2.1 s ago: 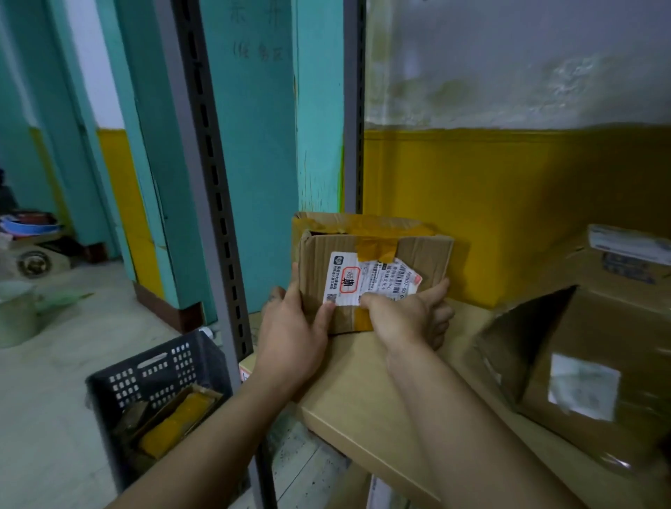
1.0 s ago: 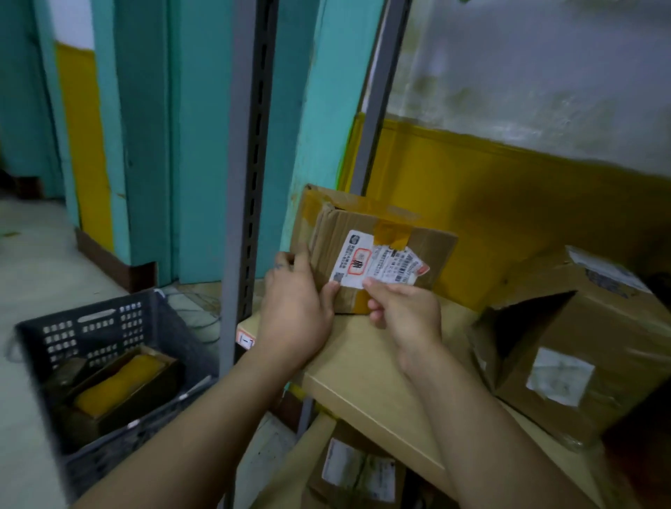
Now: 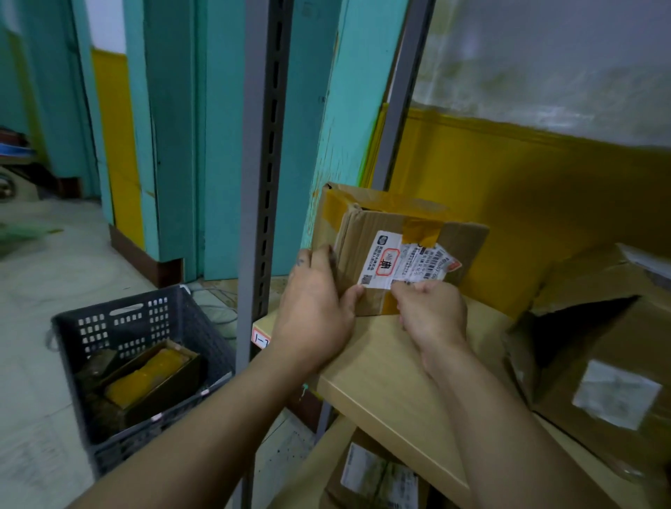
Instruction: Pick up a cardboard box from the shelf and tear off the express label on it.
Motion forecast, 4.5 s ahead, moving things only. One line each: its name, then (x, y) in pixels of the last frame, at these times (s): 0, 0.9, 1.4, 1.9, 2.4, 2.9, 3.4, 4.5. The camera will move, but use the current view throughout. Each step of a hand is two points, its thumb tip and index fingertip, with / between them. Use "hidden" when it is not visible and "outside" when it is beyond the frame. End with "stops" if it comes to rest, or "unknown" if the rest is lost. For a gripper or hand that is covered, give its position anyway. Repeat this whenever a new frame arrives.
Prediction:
left hand: (361, 282)/(330, 240) (368, 287)/(341, 279) (374, 286)/(344, 276) (373, 287)/(345, 276) (372, 288)/(349, 273) (372, 290)/(344, 282) (374, 291)/(350, 276) (391, 281)/(337, 210)
right hand: (396, 284)/(394, 304) (399, 282)/(398, 286) (398, 286)/(395, 302) (396, 277)/(403, 292) (401, 282)/(398, 302) (407, 292)/(409, 306) (398, 276)/(406, 299) (400, 283)/(399, 296)

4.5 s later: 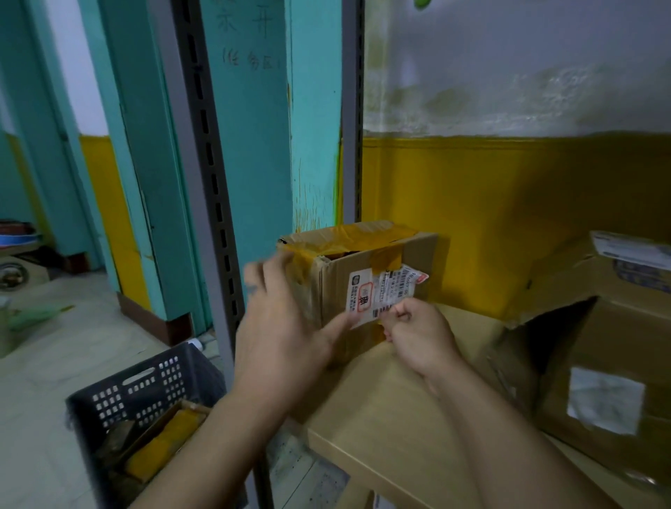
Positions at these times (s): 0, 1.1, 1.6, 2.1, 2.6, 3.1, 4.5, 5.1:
small cardboard box with yellow tape: (358, 289) (347, 290) (350, 290) (356, 295) (356, 294) (345, 292) (372, 271) (348, 336)
white express label: (384, 294) (368, 286) (364, 291) (371, 297) (370, 298) (360, 290) (374, 255) (361, 277)
left hand: (362, 317)/(298, 257) (371, 258)/(345, 230) (372, 265)/(340, 246) (377, 267)/(351, 247) (376, 268)/(348, 248) (368, 260)/(338, 242) (363, 205)/(336, 208) (307, 230)/(301, 254)
right hand: (382, 311)/(384, 325) (377, 306)/(380, 319) (366, 285)/(387, 329) (370, 302)/(380, 330) (373, 307)/(375, 335) (374, 305)/(371, 319) (383, 282)/(413, 298) (411, 262)/(417, 253)

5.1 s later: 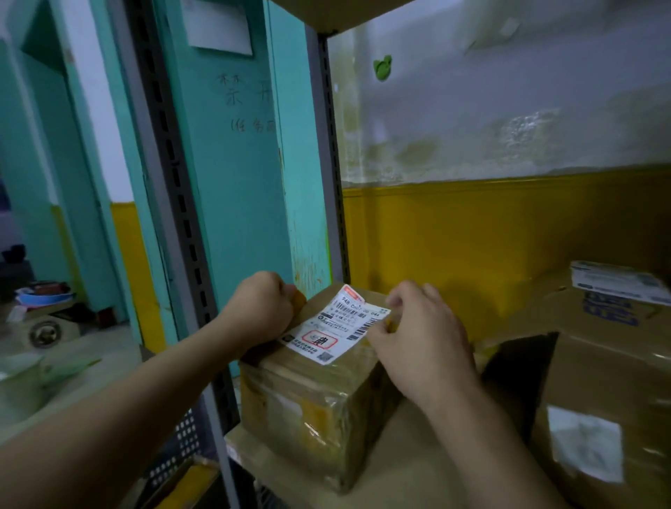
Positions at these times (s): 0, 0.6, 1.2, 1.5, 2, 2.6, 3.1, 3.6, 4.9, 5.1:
small cardboard box with yellow tape: (325, 384) (320, 405) (327, 408) (323, 405) (327, 408) (334, 402) (343, 390) (353, 382) stops
white express label: (338, 324) (334, 341) (341, 342) (333, 342) (333, 344) (340, 332) stops
left hand: (287, 282)/(282, 305) (281, 309)/(280, 318) (284, 318)/(284, 315) (284, 320)/(284, 319) (277, 334)/(271, 317) (295, 284)/(291, 246) (308, 314)/(310, 311) (287, 318)/(312, 323) (342, 299)/(335, 302) (340, 297)/(337, 303)
right hand: (378, 308)/(383, 300) (379, 311)/(360, 324) (379, 310)/(361, 326) (327, 339)/(349, 331) (360, 340)/(368, 356) (365, 324)/(358, 310) (377, 314)/(366, 321) (371, 304)/(370, 317) (382, 300)/(380, 293) (380, 301)/(379, 294)

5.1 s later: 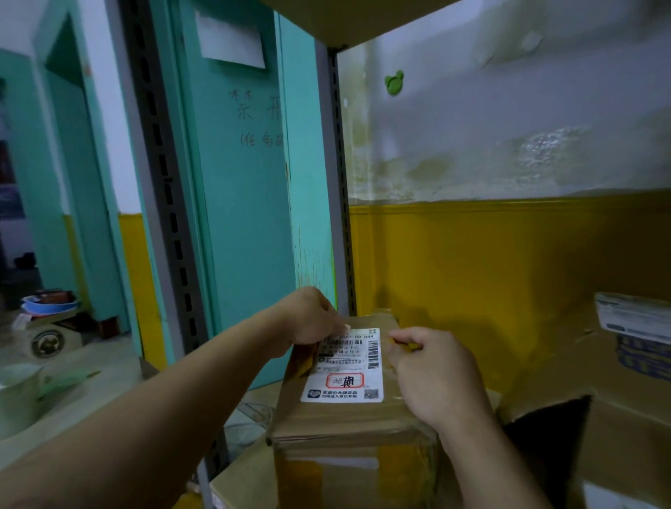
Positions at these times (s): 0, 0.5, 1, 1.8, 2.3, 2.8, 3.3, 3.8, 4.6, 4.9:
white express label: (346, 365) (349, 367) (349, 369) (362, 365) (374, 361) (375, 359) (370, 367) (357, 364) (348, 363) (349, 363)
left hand: (344, 324)/(340, 330) (367, 321)/(379, 318) (368, 322)/(382, 323) (401, 381)/(382, 365) (394, 392)/(376, 384) (396, 392)/(375, 391) (375, 380)/(370, 385) (346, 389)/(357, 380) (311, 391)/(331, 384) (311, 385)/(328, 382)
right hand: (387, 332)/(386, 323) (389, 334)/(389, 325) (389, 334)/(388, 326) (393, 335)/(394, 321) (393, 334)/(392, 322) (394, 338)/(392, 322) (395, 349)/(389, 326) stops

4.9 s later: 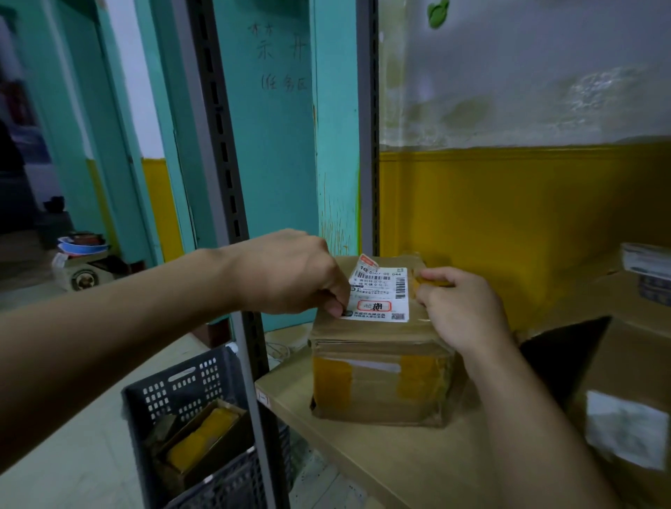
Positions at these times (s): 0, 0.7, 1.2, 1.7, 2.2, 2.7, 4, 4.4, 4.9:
white express label: (379, 292) (370, 293) (367, 292) (365, 291) (365, 292) (368, 291) stops
left hand: (345, 306)/(359, 306) (344, 304)/(344, 312) (345, 298)/(348, 305) (346, 305)/(333, 307) (342, 305)/(327, 305) (352, 288)/(350, 292) (347, 308)/(332, 304) (347, 304)/(335, 298) (339, 307)/(356, 306)
right hand: (417, 285)/(415, 265) (399, 274)/(391, 260) (388, 284)/(377, 278) (392, 285)/(380, 280) (395, 283)/(382, 279) (399, 286)/(388, 282) (399, 286)/(387, 281) (394, 286)/(385, 280) (403, 270)/(389, 271)

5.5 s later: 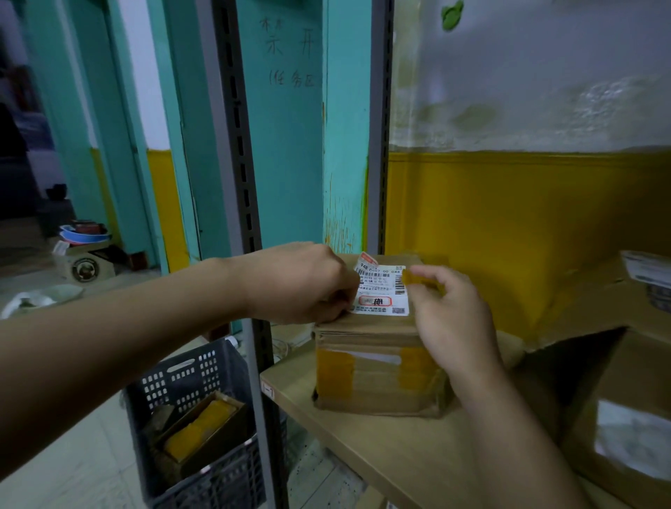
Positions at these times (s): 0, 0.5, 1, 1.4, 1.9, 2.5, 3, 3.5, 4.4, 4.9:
left hand: (350, 304)/(344, 302) (354, 298)/(350, 297) (352, 304)/(367, 303) (359, 301)/(346, 300) (359, 290)/(352, 293) (367, 306)/(377, 304) (366, 301)/(359, 302) (367, 297)/(360, 299) (382, 303)/(381, 302) (383, 300)/(367, 301)
right hand: (412, 278)/(405, 264) (412, 293)/(404, 268) (413, 293)/(402, 269) (411, 292)/(401, 271) (409, 292)/(397, 269) (411, 293)/(399, 270) (409, 293)/(400, 271) (410, 293)/(398, 270) (405, 293)/(395, 271) (406, 294)/(393, 272)

